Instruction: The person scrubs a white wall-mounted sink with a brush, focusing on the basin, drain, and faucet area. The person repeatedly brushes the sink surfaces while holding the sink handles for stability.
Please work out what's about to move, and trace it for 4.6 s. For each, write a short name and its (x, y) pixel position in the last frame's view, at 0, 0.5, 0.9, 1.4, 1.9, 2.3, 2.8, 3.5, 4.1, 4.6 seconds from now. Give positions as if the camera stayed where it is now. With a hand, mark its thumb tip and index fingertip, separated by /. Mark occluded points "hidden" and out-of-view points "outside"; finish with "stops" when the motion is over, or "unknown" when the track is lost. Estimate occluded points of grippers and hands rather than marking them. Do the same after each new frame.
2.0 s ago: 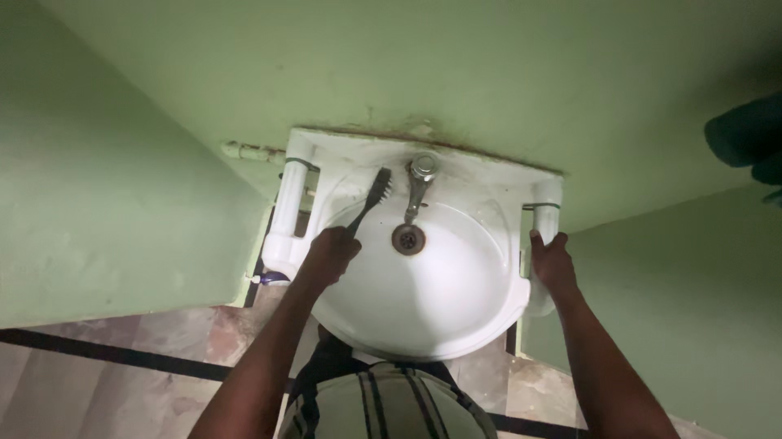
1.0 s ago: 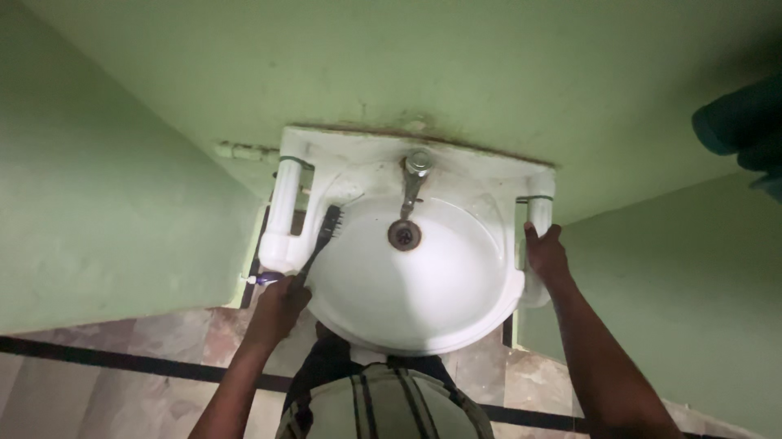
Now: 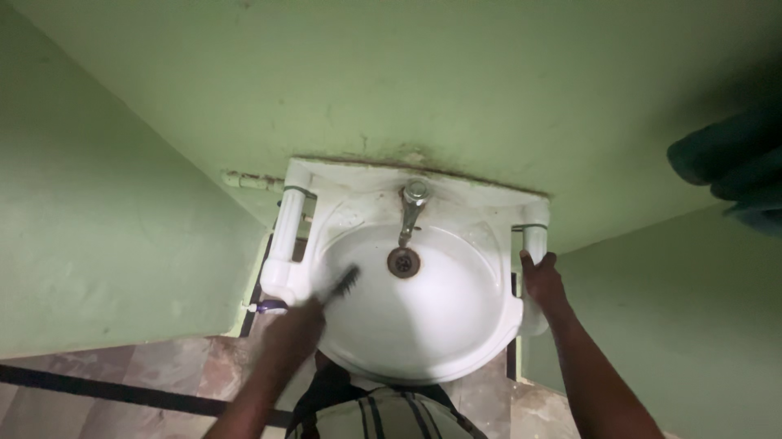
dark scrub brush: (329, 300) (349, 313) (389, 332) (334, 316) (428, 328) (387, 337) (393, 337) (392, 343) (386, 338) (436, 320)
left hand: (314, 322)/(309, 319) (349, 326)/(345, 319) (385, 354)/(376, 354) (316, 338)/(313, 335) (412, 351)/(407, 347) (371, 356)/(368, 350) (379, 353)/(372, 349) (375, 359)/(372, 353) (366, 350)/(363, 348) (418, 338)/(415, 334)

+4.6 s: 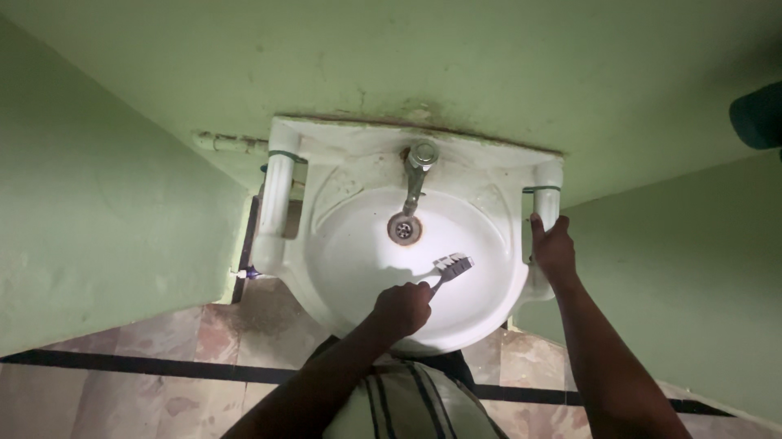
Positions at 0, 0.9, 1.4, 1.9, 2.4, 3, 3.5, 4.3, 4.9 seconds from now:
dark scrub brush: (439, 283) (383, 316) (364, 294) (337, 268) (330, 277) (348, 282) (407, 310) (400, 272) (387, 279)
left hand: (421, 302)/(418, 298) (362, 331)/(354, 331) (351, 313)/(348, 312) (320, 283)/(318, 286) (314, 295)/(317, 294) (329, 303)/(335, 293) (385, 329)/(384, 324) (402, 298)/(400, 296) (399, 308)/(395, 303)
right hand: (535, 217)/(554, 225) (535, 218)/(554, 227) (537, 219)/(558, 226) (536, 222)/(557, 228) (538, 217)/(557, 223) (539, 217)/(558, 226) (539, 220)/(558, 228) (523, 209)/(540, 207) (520, 234)/(541, 206)

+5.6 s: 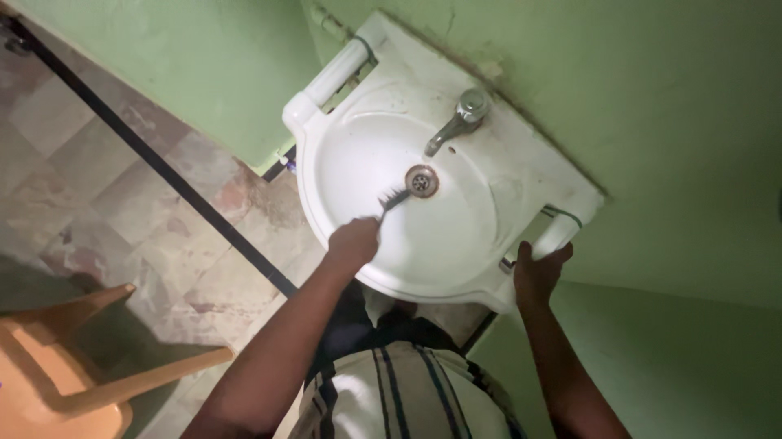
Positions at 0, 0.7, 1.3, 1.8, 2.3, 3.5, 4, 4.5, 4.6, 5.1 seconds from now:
dark scrub brush: (382, 216) (370, 169) (364, 148) (375, 182) (373, 153) (438, 256) (370, 189) (429, 254) (456, 259) (386, 162)
left hand: (371, 232)/(374, 231) (348, 187)/(353, 185) (343, 169)/(344, 158) (325, 131)/(324, 136) (323, 55)/(320, 60) (331, 36)/(319, 20) (332, 37)/(313, 53) (329, 38)/(318, 30) (328, 43)/(311, 56) (325, 40)/(314, 55)
right hand: (524, 242)/(568, 236) (524, 248)/(579, 246) (349, 156)/(339, 159) (368, 196)/(368, 204) (381, 160)/(370, 182) (444, 272)/(445, 285) (376, 212)/(379, 200) (442, 262)/(439, 271) (462, 284)/(458, 288) (386, 179)/(383, 195)

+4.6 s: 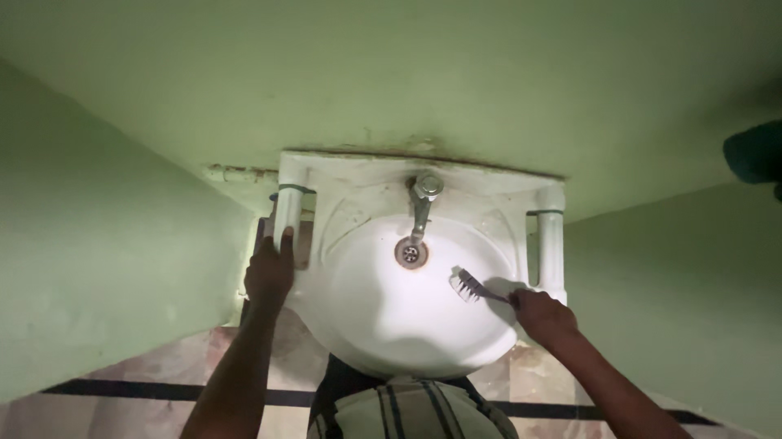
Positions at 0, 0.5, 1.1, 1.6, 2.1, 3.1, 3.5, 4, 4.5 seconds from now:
dark scrub brush: (492, 295) (391, 272) (410, 332) (389, 232) (381, 227) (402, 217) (414, 244) (494, 239) (509, 246)
right hand: (515, 310)/(511, 313) (404, 285)/(408, 296) (429, 336)/(422, 331) (402, 257)/(415, 254) (396, 253)/(402, 250) (411, 242)/(417, 238) (426, 265)/(436, 266) (498, 260)/(500, 258) (513, 266)/(510, 257)

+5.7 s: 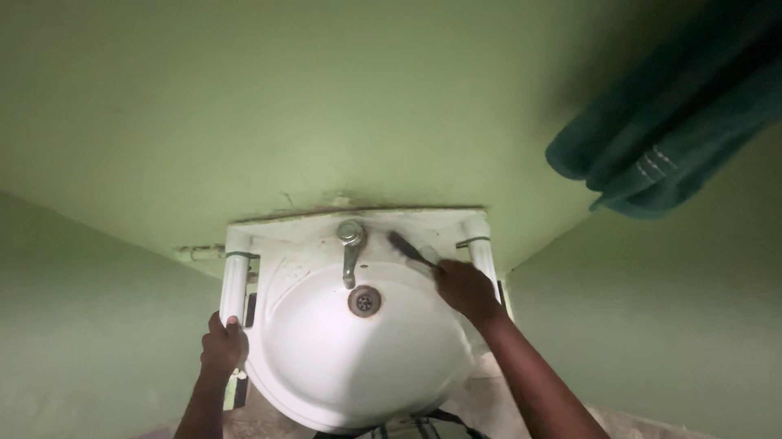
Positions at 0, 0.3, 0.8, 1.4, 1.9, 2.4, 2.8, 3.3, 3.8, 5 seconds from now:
dark scrub brush: (424, 260) (430, 270) (419, 269) (469, 268) (468, 255) (460, 293) (396, 280) (386, 291) (320, 281) (288, 287)
left hand: (236, 315)/(219, 309) (242, 318)/(218, 312) (243, 321)/(218, 314) (244, 324)/(221, 315) (243, 326)/(221, 317) (244, 330)/(220, 319) (244, 337)/(220, 320) (249, 335)/(225, 315) (253, 336)/(223, 317) (220, 314)/(219, 322)
right hand: (436, 268)/(441, 273) (445, 277)/(449, 281) (431, 278)/(438, 282) (483, 279)/(486, 286) (479, 269)/(488, 279) (477, 311)/(481, 309) (404, 291)/(417, 295) (391, 313)/(406, 324) (320, 313)/(330, 287) (295, 306)/(293, 286)

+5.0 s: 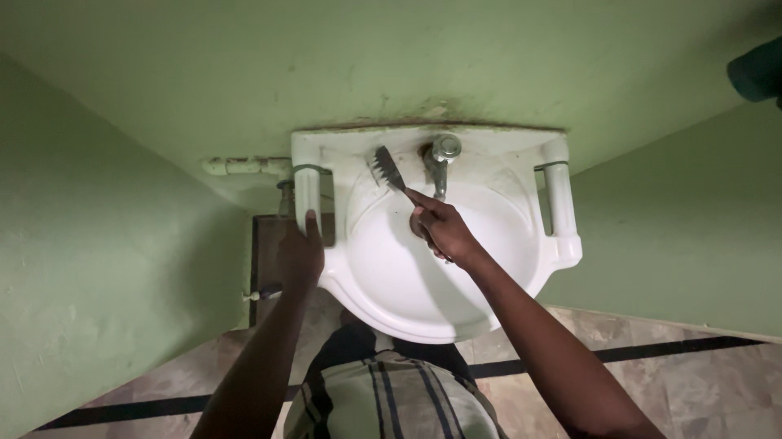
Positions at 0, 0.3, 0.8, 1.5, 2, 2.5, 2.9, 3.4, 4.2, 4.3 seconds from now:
dark scrub brush: (404, 189) (383, 258) (521, 264) (522, 250) (441, 264) (407, 255) (396, 263) (390, 271) (503, 268) (515, 257)
right hand: (418, 209)/(405, 189) (407, 275)/(387, 263) (532, 274)/(522, 268) (523, 267)/(511, 260) (455, 274)/(445, 266) (417, 279)/(412, 254) (414, 279)/(403, 265) (405, 287)/(398, 279) (524, 277)/(526, 282) (530, 267)/(532, 271)

